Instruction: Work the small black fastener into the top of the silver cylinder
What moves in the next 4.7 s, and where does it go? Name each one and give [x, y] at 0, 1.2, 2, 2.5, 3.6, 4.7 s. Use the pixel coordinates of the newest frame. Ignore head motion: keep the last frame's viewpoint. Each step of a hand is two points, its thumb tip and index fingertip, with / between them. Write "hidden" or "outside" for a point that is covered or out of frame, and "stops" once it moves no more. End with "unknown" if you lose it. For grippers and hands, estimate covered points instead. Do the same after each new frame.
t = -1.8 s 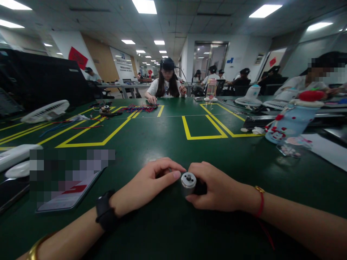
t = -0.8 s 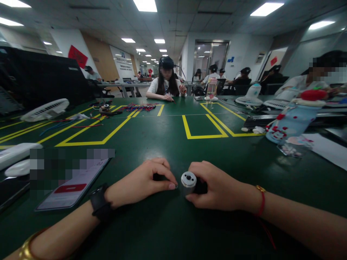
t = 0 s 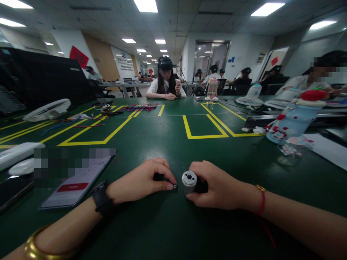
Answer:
small black fastener: [175, 187] [178, 183] [189, 174] [189, 175] [179, 172] [175, 188]
left hand: [175, 186]/[177, 186] [177, 182]/[179, 182] [185, 174]/[195, 170] [169, 157]/[173, 156] [178, 172]/[181, 173] [166, 154]/[170, 159]

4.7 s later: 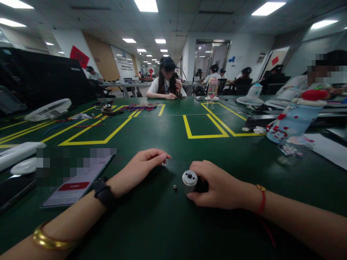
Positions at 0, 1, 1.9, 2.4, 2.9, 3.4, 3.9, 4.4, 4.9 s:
small black fastener: [175, 187] [190, 172] [190, 174] [190, 174] [180, 167] [177, 186] [175, 187] [175, 187] [181, 167]
left hand: [167, 154]/[170, 158] [188, 173]/[195, 171] [172, 155]/[177, 159] [187, 174]/[192, 172] [178, 168]/[181, 169] [177, 187]/[180, 186] [166, 153]/[169, 157] [170, 175]/[173, 175] [181, 170]/[185, 168]

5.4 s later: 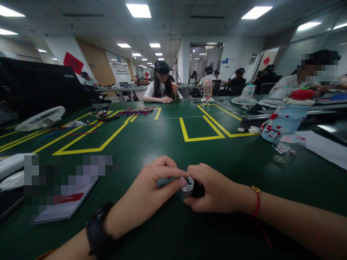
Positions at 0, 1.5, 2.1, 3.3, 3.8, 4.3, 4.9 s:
small black fastener: [187, 180] [186, 179] hidden [172, 193] [172, 193] [184, 178] [185, 180]
left hand: [184, 180]/[192, 177] [180, 180]/[186, 177] [169, 186]/[173, 190] [168, 172]/[171, 176] [171, 197]/[176, 190] [179, 177]/[187, 174] [175, 167]/[181, 166]

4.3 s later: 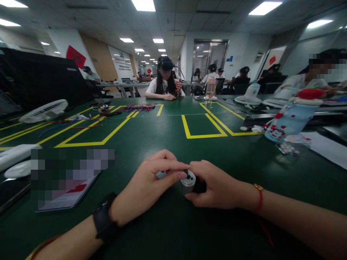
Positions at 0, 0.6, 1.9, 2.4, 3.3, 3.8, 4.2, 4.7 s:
small black fastener: [187, 173] [188, 175] [188, 175] [189, 174] [179, 175] [176, 186] stops
left hand: [182, 172]/[190, 169] [178, 162]/[184, 161] [174, 167]/[180, 168] [184, 173]/[191, 171] [178, 175]/[182, 176] [176, 186]/[178, 188] [173, 171]/[174, 175] [166, 156]/[167, 159]

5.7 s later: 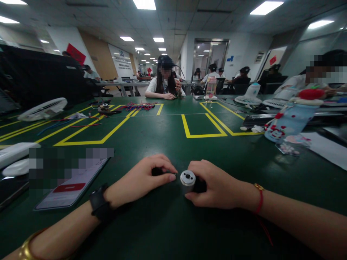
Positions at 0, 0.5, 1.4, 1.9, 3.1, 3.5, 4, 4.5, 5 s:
small black fastener: [177, 175] [187, 170] [188, 175] [188, 175] [188, 175] [188, 175] [187, 171] [176, 184] [175, 187]
left hand: [176, 177]/[178, 176] [183, 171]/[191, 168] [169, 155]/[173, 157] [165, 152]/[169, 155] [171, 159]/[173, 164] [180, 171]/[186, 175] [184, 169]/[188, 171] [175, 185]/[178, 186] [173, 188]/[179, 187]

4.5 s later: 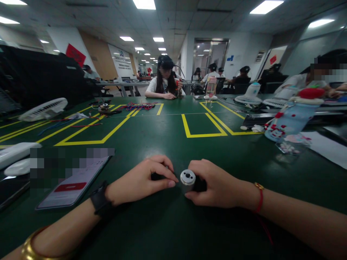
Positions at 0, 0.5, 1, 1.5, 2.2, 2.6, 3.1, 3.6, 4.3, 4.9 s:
small black fastener: [177, 183] [175, 186] [173, 187] [173, 187] [173, 187] [177, 169] [189, 173] stops
left hand: [176, 184]/[179, 185] [174, 188]/[179, 186] [174, 173]/[176, 177] [171, 165]/[173, 171] [173, 191]/[177, 184] [176, 171]/[179, 171] [185, 172]/[193, 172] [175, 159]/[177, 163] [170, 157]/[172, 162] [172, 159]/[174, 163]

